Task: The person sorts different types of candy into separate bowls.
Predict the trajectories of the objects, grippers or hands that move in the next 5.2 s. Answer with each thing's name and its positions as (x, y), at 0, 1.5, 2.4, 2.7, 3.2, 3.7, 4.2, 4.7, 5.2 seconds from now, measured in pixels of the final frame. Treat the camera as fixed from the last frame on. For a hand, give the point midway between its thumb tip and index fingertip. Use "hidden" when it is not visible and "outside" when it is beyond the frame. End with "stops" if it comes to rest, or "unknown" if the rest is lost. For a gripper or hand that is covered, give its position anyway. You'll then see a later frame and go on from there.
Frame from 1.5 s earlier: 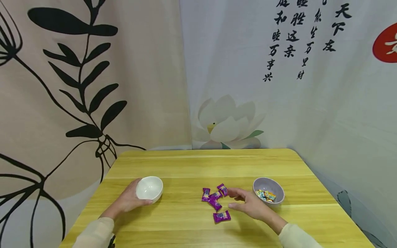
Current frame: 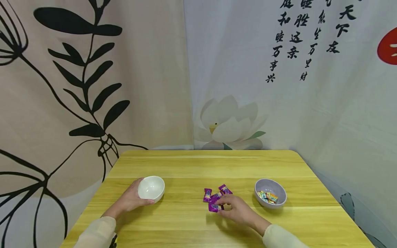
purple wrapped candy: (216, 207) (157, 187) (150, 193) stops
purple wrapped candy: (225, 191) (225, 191) (225, 191) (225, 191) (225, 191) (225, 191) (225, 190) (225, 189) (220, 184)
right hand: (212, 208) (156, 188) (171, 177) (189, 174) (217, 178) (224, 186) (222, 190) (223, 190) (217, 185)

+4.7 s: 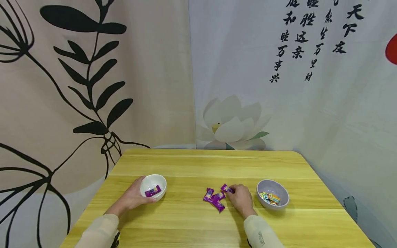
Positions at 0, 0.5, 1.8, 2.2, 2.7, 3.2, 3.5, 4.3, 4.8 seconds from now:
purple wrapped candy: (227, 189) (222, 184) (176, 179) (160, 183) (156, 191) stops
right hand: (224, 190) (218, 185) (172, 182) (158, 184) (158, 178) (176, 175) (189, 174) (211, 183) (218, 197)

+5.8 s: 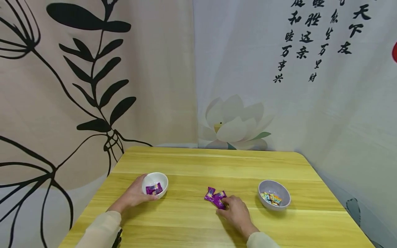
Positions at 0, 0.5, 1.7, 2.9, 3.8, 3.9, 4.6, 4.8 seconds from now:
purple wrapped candy: (219, 203) (219, 202) (201, 194) (163, 181) (156, 186) stops
right hand: (215, 207) (217, 205) (199, 196) (162, 181) (169, 178) (174, 178) (203, 180) (208, 182)

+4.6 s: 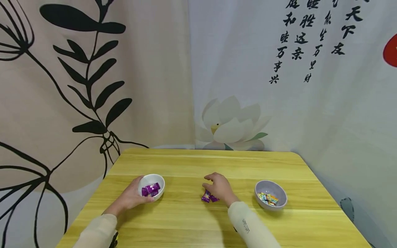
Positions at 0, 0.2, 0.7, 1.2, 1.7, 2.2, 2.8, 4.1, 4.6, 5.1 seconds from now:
purple wrapped candy: (215, 198) (215, 198) (215, 198) (217, 198) (216, 198) (218, 196) (207, 189) (170, 182) (155, 182) (153, 188)
right hand: (200, 181) (205, 183) (213, 192) (215, 196) (215, 199) (215, 196) (205, 190) (168, 183) (153, 182) (164, 178)

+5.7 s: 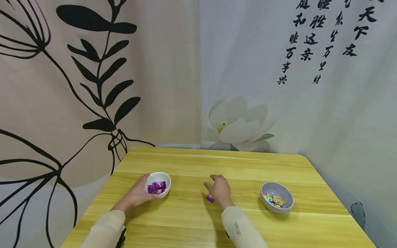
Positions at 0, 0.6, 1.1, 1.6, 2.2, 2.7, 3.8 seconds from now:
purple wrapped candy: (211, 198) (211, 198) (215, 191) (214, 190) (213, 191) (206, 187) (183, 176)
right hand: (203, 180) (209, 191) (210, 191) (213, 191) (212, 192) (204, 187) (182, 178)

